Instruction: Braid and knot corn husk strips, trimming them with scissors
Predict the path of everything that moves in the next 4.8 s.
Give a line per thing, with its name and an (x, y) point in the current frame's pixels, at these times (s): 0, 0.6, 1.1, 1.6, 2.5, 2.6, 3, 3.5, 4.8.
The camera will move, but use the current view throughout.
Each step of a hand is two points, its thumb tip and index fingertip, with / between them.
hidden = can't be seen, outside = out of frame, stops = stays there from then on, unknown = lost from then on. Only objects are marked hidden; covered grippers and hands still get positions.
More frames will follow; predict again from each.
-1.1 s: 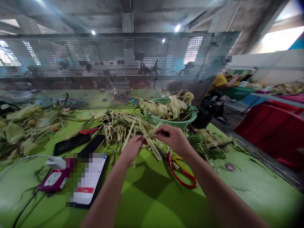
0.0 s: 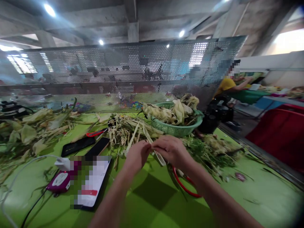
bundle of pale corn husk strips: (152, 145) (144, 139) (146, 143) (147, 136) (143, 134) (142, 130) (146, 135) (155, 138) (154, 143)
left hand: (151, 148)/(153, 154) (145, 138)/(145, 144) (146, 145)/(148, 149) (145, 138)/(147, 139) (141, 137)/(142, 138) (138, 135)/(139, 136) (142, 138)/(144, 138) (151, 143)/(154, 140) (154, 148)/(154, 146)
right hand: (154, 147)/(153, 149) (151, 146)/(154, 153) (147, 151)/(151, 158) (156, 141)/(159, 146) (149, 146)/(152, 153) (154, 144)/(156, 146) (154, 142)/(152, 138) (156, 137)/(155, 140) (155, 145)/(156, 148)

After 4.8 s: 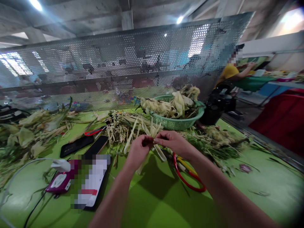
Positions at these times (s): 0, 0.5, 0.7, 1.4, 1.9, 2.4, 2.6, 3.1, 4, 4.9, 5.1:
left hand: (154, 143)/(153, 141) (152, 145)/(154, 144) (152, 144)/(153, 143) (150, 141)/(149, 140) (147, 143)/(146, 140) (145, 141)/(149, 137) (144, 140)/(148, 137) (145, 141)/(149, 138) (145, 140)/(149, 138) (148, 138)/(147, 139) (144, 137)/(143, 138)
right hand: (154, 140)/(156, 144) (156, 138)/(150, 135) (155, 140)/(150, 139) (155, 140)/(152, 140) (154, 142)/(150, 141) (154, 143)/(146, 138) (151, 143)/(145, 138) (152, 140)/(151, 139) (154, 138)/(154, 136) (156, 138)/(156, 140) (155, 141)/(154, 143)

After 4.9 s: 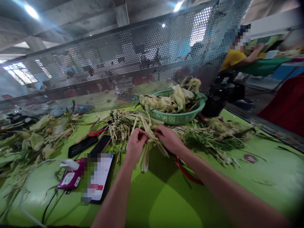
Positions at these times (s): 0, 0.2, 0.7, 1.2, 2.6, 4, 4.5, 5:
left hand: (147, 134)/(146, 135) (144, 134)/(143, 134) (149, 137)/(148, 136) (148, 134)/(146, 135) (151, 138)/(146, 135) (153, 145)/(149, 141) (151, 140)/(149, 139) (149, 139)/(149, 136)
right hand: (156, 134)/(156, 136) (155, 137)/(155, 138) (151, 138)/(154, 140) (157, 128)/(157, 129) (151, 137)/(153, 138) (152, 136)/(153, 137) (152, 136)/(153, 136) (152, 134)/(154, 135)

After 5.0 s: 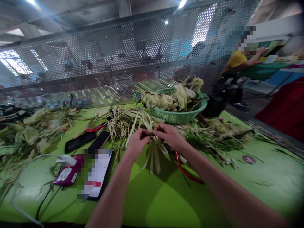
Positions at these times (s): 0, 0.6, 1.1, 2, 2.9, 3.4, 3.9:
bundle of pale corn husk strips: (152, 134) (152, 134) (151, 133) (149, 131) (149, 131) (138, 126) (139, 129)
left hand: (150, 137)/(150, 134) (149, 137)/(150, 135) (147, 134)/(146, 135) (142, 129)/(142, 132) (150, 133)/(149, 133) (140, 130)/(139, 133) (140, 130)/(140, 132)
right hand: (153, 132)/(155, 133) (154, 131)/(156, 132) (154, 131)/(156, 132) (154, 130)/(153, 133) (151, 135)/(151, 134) (162, 126)/(164, 129) (188, 165)/(182, 160)

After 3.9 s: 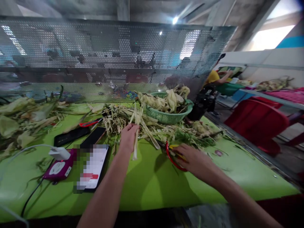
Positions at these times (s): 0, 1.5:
bundle of pale corn husk strips: (138, 125) (133, 121)
scissors with red and yellow handles: (173, 152) (159, 148)
right hand: (178, 157)/(173, 153) (163, 149)/(156, 144)

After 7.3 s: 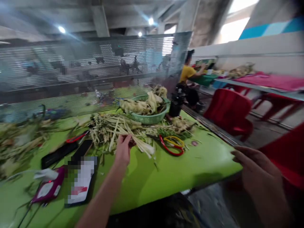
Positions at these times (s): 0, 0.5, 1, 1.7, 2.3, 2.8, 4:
bundle of pale corn husk strips: (136, 141) (143, 130) (148, 127) (138, 128) (137, 128) (141, 129) (136, 130)
left hand: (131, 135)/(129, 135) (135, 134)/(135, 133) (143, 132)/(145, 135) (138, 132)/(140, 138) (136, 132)/(138, 138) (140, 134)/(141, 140) (136, 134)/(136, 139)

